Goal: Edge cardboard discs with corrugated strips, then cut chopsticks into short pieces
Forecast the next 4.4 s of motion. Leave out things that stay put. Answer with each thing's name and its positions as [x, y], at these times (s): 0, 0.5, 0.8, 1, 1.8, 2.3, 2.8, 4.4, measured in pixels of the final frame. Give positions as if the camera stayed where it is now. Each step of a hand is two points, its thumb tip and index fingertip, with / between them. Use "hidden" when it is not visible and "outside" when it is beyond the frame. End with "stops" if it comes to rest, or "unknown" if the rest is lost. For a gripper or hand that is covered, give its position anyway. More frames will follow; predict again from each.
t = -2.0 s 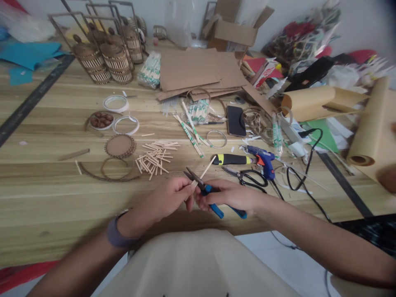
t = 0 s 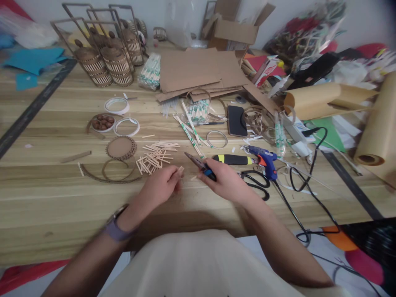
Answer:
blue-handled pliers: [204, 168] [199, 167] [199, 170] [206, 166] [211, 174] [199, 182] [210, 187] [205, 190]
wooden chopstick: [181, 172] [191, 182] [189, 181] [188, 165] [177, 155] [186, 161] [191, 171] [198, 179]
left hand: [184, 171]/[182, 184] [199, 176]/[195, 189] [201, 181]/[195, 191] [195, 170]/[192, 179] [188, 161]/[186, 168] [196, 168]/[192, 178] [193, 177]/[194, 187] [198, 184]/[192, 200]
right hand: [198, 174]/[201, 174] [195, 175]/[190, 165] [193, 176]/[188, 168] [188, 178]/[194, 158] [198, 177]/[198, 178] [198, 191]/[189, 187] [215, 207]/[205, 197] [211, 209]/[203, 201]

